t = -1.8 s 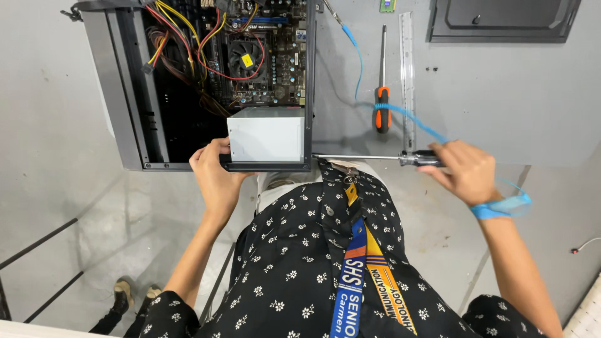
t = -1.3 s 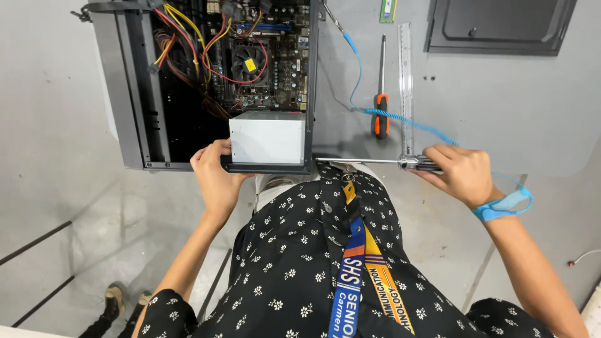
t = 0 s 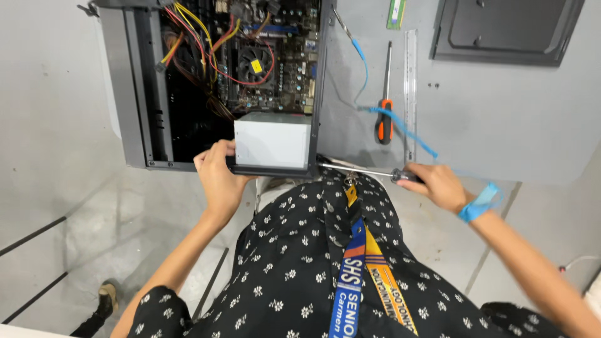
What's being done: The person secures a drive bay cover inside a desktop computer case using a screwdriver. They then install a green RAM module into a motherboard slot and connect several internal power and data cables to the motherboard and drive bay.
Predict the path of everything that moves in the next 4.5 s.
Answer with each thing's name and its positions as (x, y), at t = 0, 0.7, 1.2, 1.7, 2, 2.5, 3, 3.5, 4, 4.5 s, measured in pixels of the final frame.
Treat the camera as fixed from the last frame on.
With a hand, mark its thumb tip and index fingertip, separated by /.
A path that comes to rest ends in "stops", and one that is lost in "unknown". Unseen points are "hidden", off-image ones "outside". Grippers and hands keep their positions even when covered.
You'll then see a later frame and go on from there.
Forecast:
black-handled screwdriver: (387, 175) (394, 169) (455, 156) (438, 147) (442, 149) (431, 181) (422, 189) (422, 208) (418, 212) (415, 209)
small black screw: (429, 84) (429, 84) (429, 84) (429, 84) (430, 73) (401, 94) (354, 125) hidden hidden hidden
left hand: (264, 181)/(238, 155) (261, 176)/(236, 153) (269, 179)/(240, 145) (256, 185)/(230, 132) (285, 194)/(244, 117) (370, 132)/(356, 89) (346, 137)/(344, 120) (318, 154)/(292, 137) (311, 183)/(297, 165) (303, 171)/(285, 135)
right hand: (400, 188)/(407, 180) (404, 184)/(419, 172) (458, 170)/(458, 182) (436, 153)/(438, 167) (442, 162)/(437, 173) (438, 204)/(436, 201) (427, 212)/(431, 208) (430, 234)/(434, 220) (428, 237)/(434, 223) (423, 232)/(432, 220)

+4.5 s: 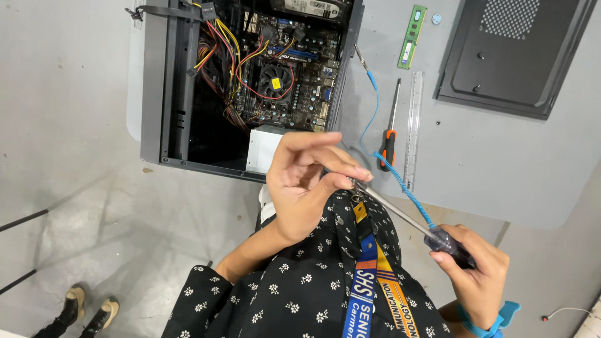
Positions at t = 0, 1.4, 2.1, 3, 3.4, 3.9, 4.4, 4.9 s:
black-handled screwdriver: (424, 232) (389, 178) (385, 173) (389, 172) (384, 171) (381, 170) (382, 168) (386, 157)
left hand: (348, 179)/(335, 145) (274, 123)/(260, 131) (264, 125)/(258, 123) (274, 145)/(263, 129) (265, 96)/(274, 130) (256, 106)/(268, 133) (261, 109)/(271, 134) (260, 112)/(268, 134)
right hand: (432, 254)/(439, 244) (394, 199)/(399, 188) (391, 192)/(396, 183) (393, 192)/(400, 182) (388, 189)/(394, 178) (387, 188)/(393, 178) (388, 185)/(394, 176) (402, 175)/(401, 161)

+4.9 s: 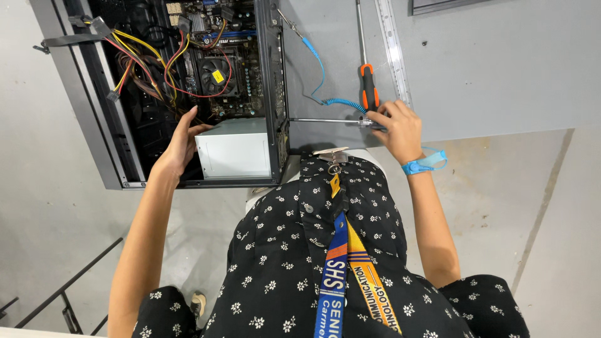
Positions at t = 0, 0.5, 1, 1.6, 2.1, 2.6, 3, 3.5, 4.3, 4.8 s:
right hand: (374, 135)/(368, 121) (375, 131)/(367, 119) (378, 131)/(379, 113) (400, 98)/(403, 103) (399, 113)/(400, 116) (397, 116)/(397, 119) (400, 119)/(398, 122) (390, 131)/(399, 116) (390, 113)/(392, 114) (391, 117)/(398, 115)

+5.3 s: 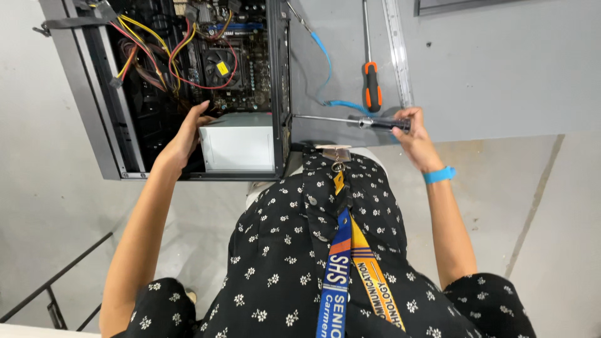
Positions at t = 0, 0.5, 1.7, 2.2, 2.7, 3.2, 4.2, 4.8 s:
left hand: (209, 107)/(224, 125) (211, 104)/(226, 121) (205, 107)/(220, 127) (205, 104)/(214, 123) (201, 99)/(208, 113) (201, 99)/(218, 124) stops
right hand: (392, 131)/(403, 121) (398, 109)/(398, 114) (389, 126)/(393, 116) (384, 130)/(382, 142) (387, 103)/(390, 121) (373, 131)/(381, 123) (368, 131)/(380, 111) (368, 127)/(375, 128)

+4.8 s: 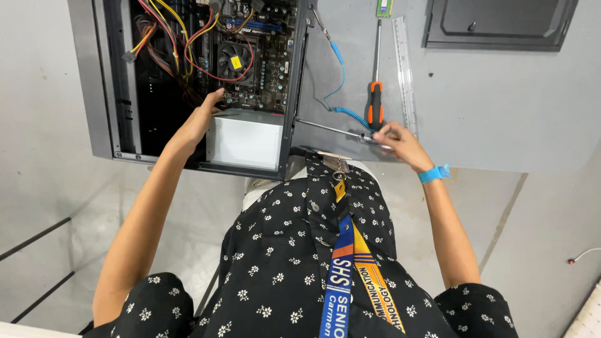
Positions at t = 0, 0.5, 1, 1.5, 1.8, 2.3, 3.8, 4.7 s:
black-handled screwdriver: (358, 136) (358, 130) (358, 135) (356, 135) (368, 139) (417, 125) (444, 139) (404, 151)
small black screw: (431, 74) (431, 74) (431, 74) (431, 74) (431, 74) (431, 74) (426, 75) (338, 91)
left hand: (228, 90)/(230, 113) (223, 91)/(229, 118) (224, 91)/(230, 119) (222, 90)/(229, 118) (222, 84)/(229, 112) (194, 77)/(220, 98) (198, 82)/(210, 88) (334, 111)/(335, 99)
right hand: (374, 139)/(380, 142) (382, 139)/(393, 126) (395, 130)/(398, 139) (400, 127)/(394, 149) (385, 145)/(387, 147) (434, 146)/(428, 145) (465, 155)/(455, 160) (443, 167)/(429, 167)

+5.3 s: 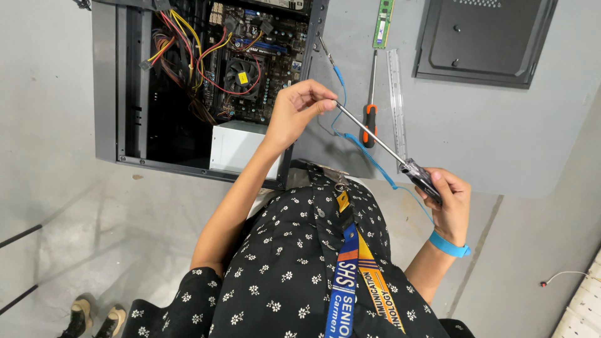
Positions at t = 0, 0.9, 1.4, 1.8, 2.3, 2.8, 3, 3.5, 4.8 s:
black-handled screwdriver: (398, 160) (394, 159) (396, 161) (391, 161) (370, 166) (352, 174) (349, 175) (351, 178) (354, 173)
small black screw: (336, 102) (330, 102) (332, 105) (333, 113) (311, 142) (295, 162) stops
left hand: (337, 107)/(337, 102) (331, 103)/(333, 100) (334, 109)/(335, 104) (336, 118)/(337, 113) (226, 110)/(223, 104) (230, 178)/(214, 156) stops
right hand: (435, 176)/(421, 175) (421, 177)/(415, 173) (423, 179)/(417, 178) (402, 181)/(400, 167) (386, 180)/(385, 170) (365, 188)/(366, 177) (363, 189)/(364, 178) (365, 192)/(367, 180) (388, 172)/(386, 173)

